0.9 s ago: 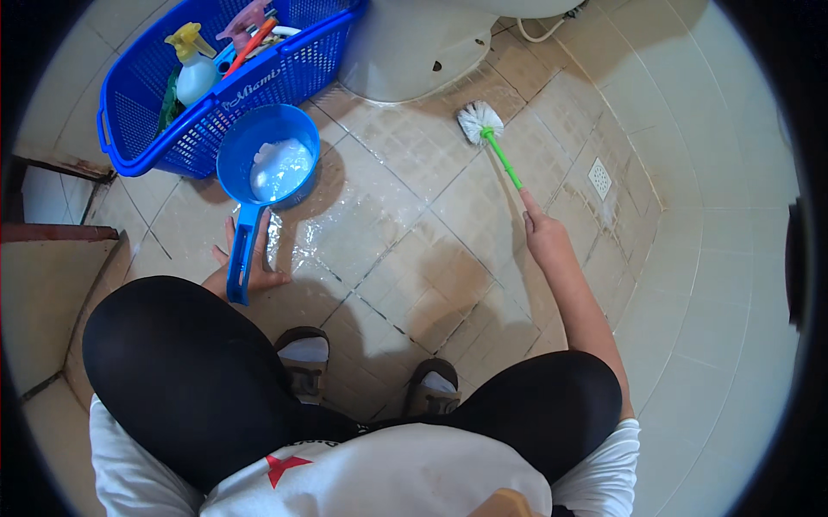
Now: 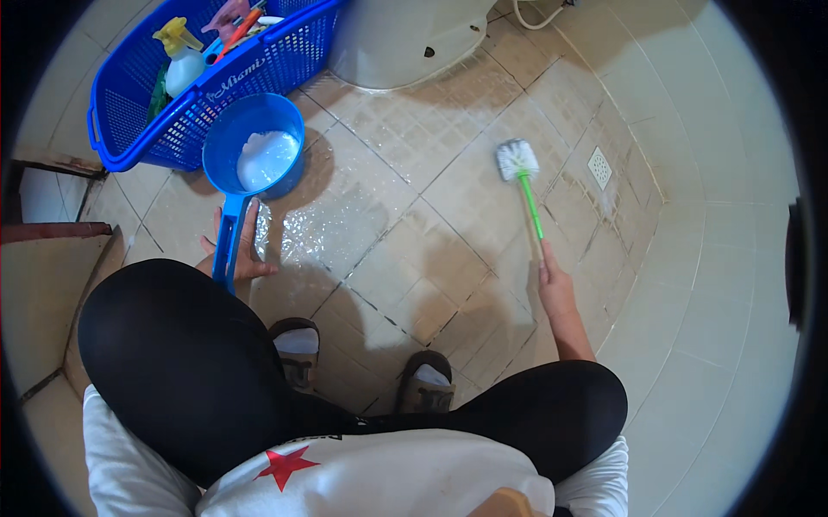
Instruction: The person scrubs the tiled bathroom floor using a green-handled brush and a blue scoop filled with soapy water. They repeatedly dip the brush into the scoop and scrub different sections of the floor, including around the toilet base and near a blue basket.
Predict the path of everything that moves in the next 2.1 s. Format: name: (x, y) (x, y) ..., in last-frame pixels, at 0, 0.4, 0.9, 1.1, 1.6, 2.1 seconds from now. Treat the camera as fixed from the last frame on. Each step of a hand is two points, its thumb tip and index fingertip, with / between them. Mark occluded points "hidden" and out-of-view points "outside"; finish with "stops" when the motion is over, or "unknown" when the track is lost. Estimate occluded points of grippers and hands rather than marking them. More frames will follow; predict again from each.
green-handled brush with white bristles: (524, 182) (529, 177) (513, 137) (419, 167) (469, 176) (437, 232)
right hand: (529, 276)/(527, 249) (530, 265)/(531, 239) (521, 218)/(523, 194) (483, 248)/(474, 222) (509, 264)/(504, 239) (494, 307)/(485, 285)

